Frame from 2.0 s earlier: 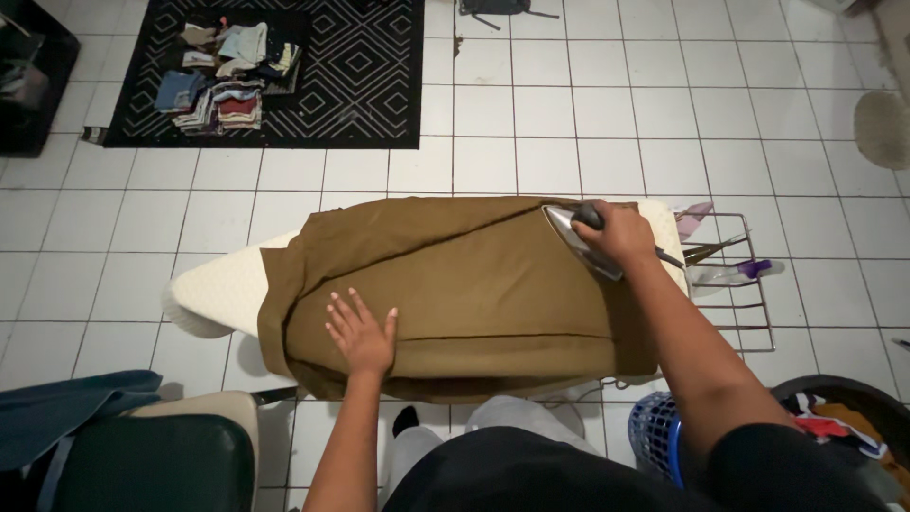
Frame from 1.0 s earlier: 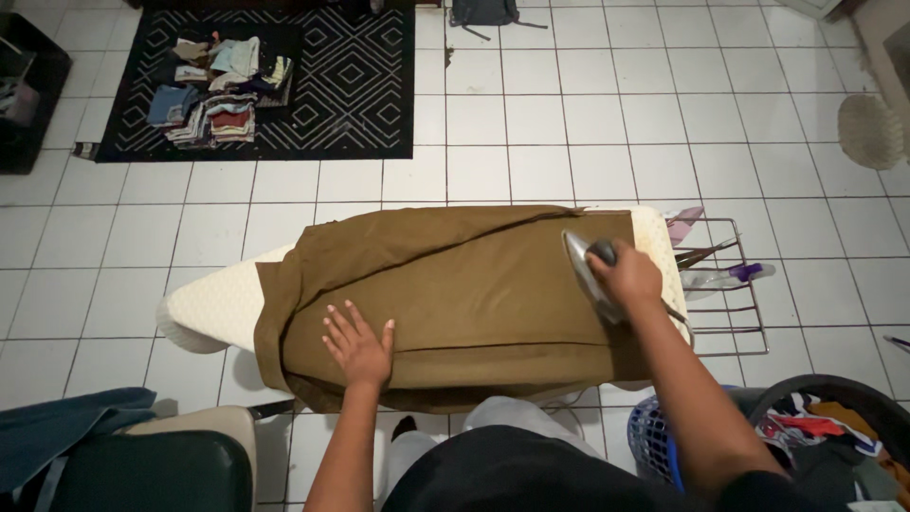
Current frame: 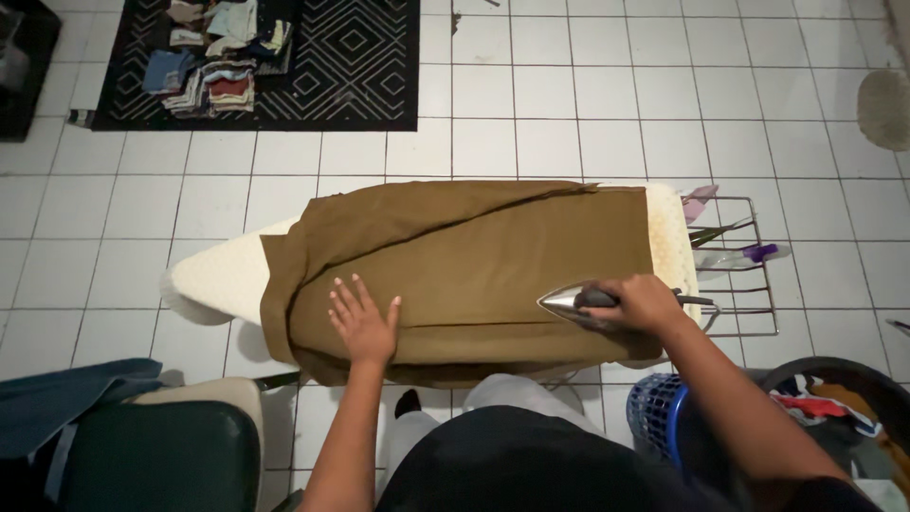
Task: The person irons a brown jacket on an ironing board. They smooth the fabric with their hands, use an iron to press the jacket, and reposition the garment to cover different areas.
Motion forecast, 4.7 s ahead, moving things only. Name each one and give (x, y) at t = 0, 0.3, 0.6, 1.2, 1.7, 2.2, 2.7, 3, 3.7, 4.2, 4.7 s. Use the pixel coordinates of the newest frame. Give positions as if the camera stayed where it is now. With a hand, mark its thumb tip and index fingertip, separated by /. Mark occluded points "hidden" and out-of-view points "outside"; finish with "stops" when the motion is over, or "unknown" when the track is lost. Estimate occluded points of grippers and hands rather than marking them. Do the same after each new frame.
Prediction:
clothes iron: (584, 304) (545, 301) (504, 304) (450, 313) (455, 317) (421, 317) (514, 242) (461, 254) (347, 265) (349, 307) (553, 233)
left hand: (398, 300)/(353, 278) (383, 300)/(351, 277) (366, 306)/(342, 282) (360, 312)/(336, 288) (348, 318)/(322, 296) (341, 319)/(325, 295) (340, 320)/(321, 294) (352, 299)/(330, 275) (286, 283)/(277, 279) (289, 295)/(277, 285) (359, 303)/(325, 280)
right hand: (584, 316)/(590, 287) (548, 311)/(553, 284) (506, 316)/(508, 286) (454, 322)/(456, 297) (455, 325)/(457, 300) (419, 325)/(420, 298) (492, 224)/(512, 205) (439, 242)/(454, 227) (323, 266)/(342, 247) (347, 317)/(358, 296) (542, 217)/(567, 205)

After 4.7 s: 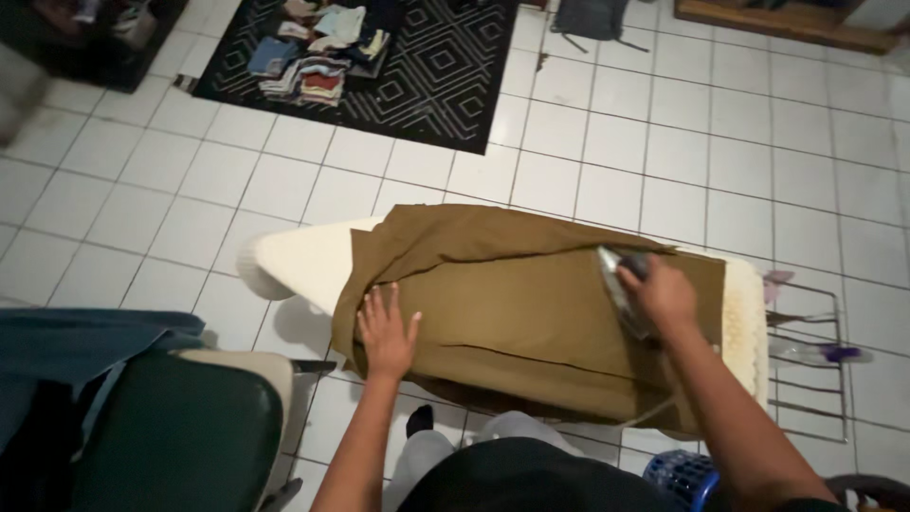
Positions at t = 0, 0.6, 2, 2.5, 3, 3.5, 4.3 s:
clothes iron: (627, 287) (599, 345) (690, 300) (743, 325) (804, 343) (804, 346) (794, 339)
brown jacket: (523, 313) (523, 313) (523, 313) (523, 313) (537, 304) (541, 305) (547, 305)
left hand: (418, 315)/(391, 286) (411, 311)/(393, 283) (406, 310)/(396, 283) (407, 310)/(395, 284) (397, 278)/(381, 268) (393, 251)/(372, 237) (397, 282)/(405, 275)
right hand: (620, 269)/(646, 262) (596, 352)/(615, 337) (680, 282)/(701, 279) (739, 298)/(766, 302) (801, 313)/(829, 325) (788, 308)/(819, 322) (479, 239)/(459, 225)

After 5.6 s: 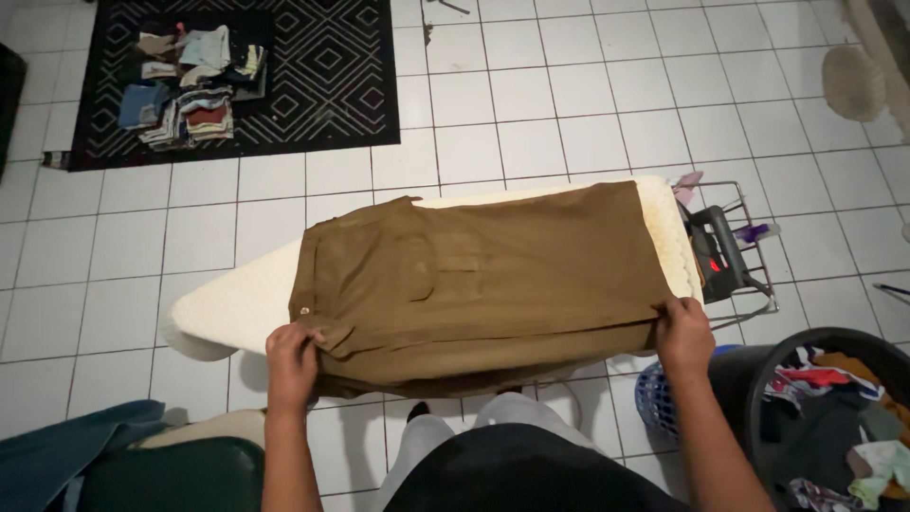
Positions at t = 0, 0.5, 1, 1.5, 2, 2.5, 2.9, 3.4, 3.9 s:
clothes iron: (714, 252) (714, 252) (714, 252) (714, 252) (714, 252) (719, 244) (716, 232) (596, 265) (558, 218)
left hand: (311, 343)/(317, 336) (345, 336)/(314, 328) (324, 324)/(310, 315) (365, 290)/(325, 257) (419, 299)/(399, 259) (450, 318)/(416, 278) (474, 320)/(413, 276) stops
right hand: (663, 316)/(660, 306) (645, 293)/(659, 280) (641, 275)/(647, 254) (602, 248)/(620, 216) (627, 235)/(643, 211) (706, 215)/(732, 212) (714, 207)/(739, 201) (588, 255)/(602, 240) (549, 202)/(569, 193)

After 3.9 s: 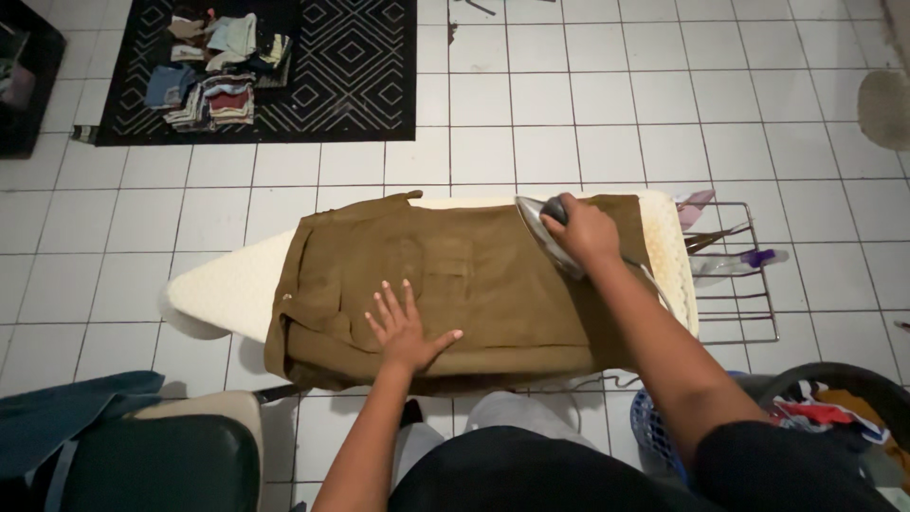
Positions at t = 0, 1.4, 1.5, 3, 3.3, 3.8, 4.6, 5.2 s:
clothes iron: (552, 233) (612, 257) (619, 261) (645, 254) (620, 322) (554, 337) (578, 329) (540, 328)
brown jacket: (461, 292) (461, 292) (461, 292) (461, 292) (461, 292) (462, 304) stops
left hand: (461, 336)/(401, 281) (461, 335)/(403, 282) (461, 337)/(403, 283) (459, 338)/(401, 284) (417, 323)/(399, 298) (335, 345)/(320, 340) (336, 348)/(323, 351) (339, 346)/(324, 347)
right hand: (542, 217)/(565, 209) (606, 240)/(629, 235) (614, 244)/(640, 243) (643, 233)/(670, 231) (625, 319)/(634, 296) (559, 347)/(562, 319) (576, 340)/(583, 312) (545, 336)/(549, 309)

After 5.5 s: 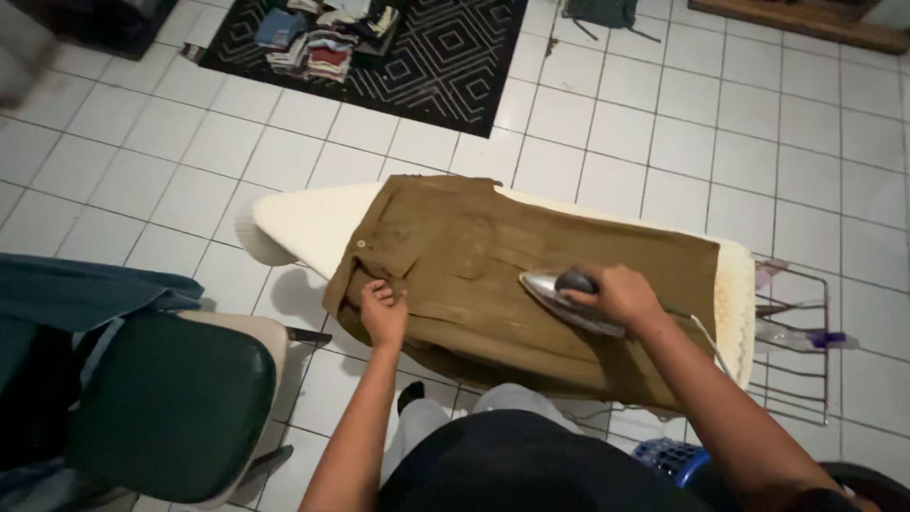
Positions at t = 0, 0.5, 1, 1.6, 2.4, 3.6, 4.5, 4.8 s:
clothes iron: (570, 299) (453, 260) (421, 227) (400, 214) (385, 269) (419, 307) (558, 278) (551, 247)
brown jacket: (523, 292) (520, 293) (518, 289) (513, 286) (502, 287) (502, 290) (513, 286) (512, 284)
left hand: (405, 289)/(380, 278) (389, 245)/(354, 259) (364, 259)/(340, 257) (368, 271)/(341, 257) (356, 281)/(347, 275) (372, 284)/(347, 280) (388, 296)/(360, 280) (388, 297)/(360, 280)
right hand: (564, 294)/(573, 275) (453, 259)/(461, 242) (418, 228)/(427, 216) (386, 206)/(403, 191) (373, 267)/(388, 255) (421, 313)/(429, 293) (553, 264)/(577, 260) (546, 229)/(569, 222)

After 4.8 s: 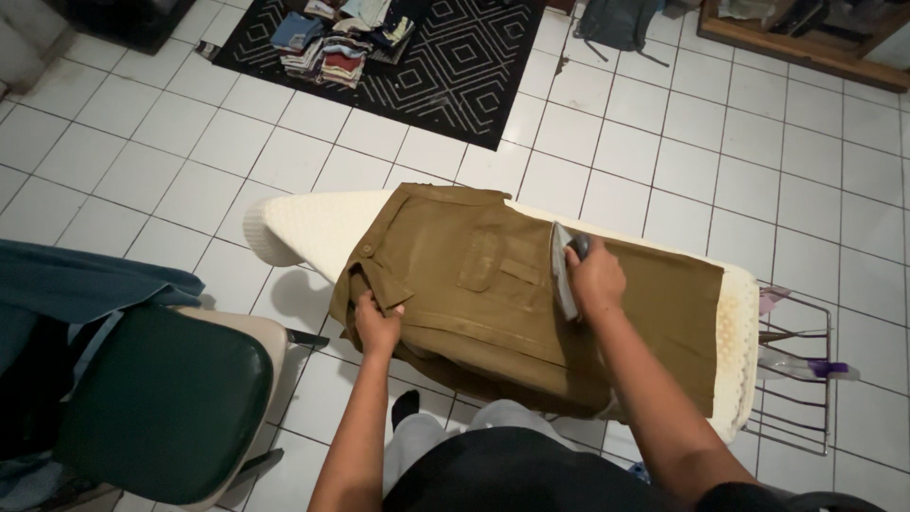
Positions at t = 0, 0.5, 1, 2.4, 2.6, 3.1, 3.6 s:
clothes iron: (570, 267) (653, 302) (661, 307) (543, 277) (590, 298) (783, 354) (802, 356)
left hand: (401, 309)/(374, 290) (404, 308)/(374, 290) (408, 300)/(372, 289) (418, 302)/(376, 284) stops
right hand: (566, 250)/(589, 244) (650, 285)/(679, 288) (659, 286)/(683, 283) (537, 262)/(558, 260) (587, 282)/(610, 280) (789, 330)/(821, 343) (799, 327)/(826, 335)

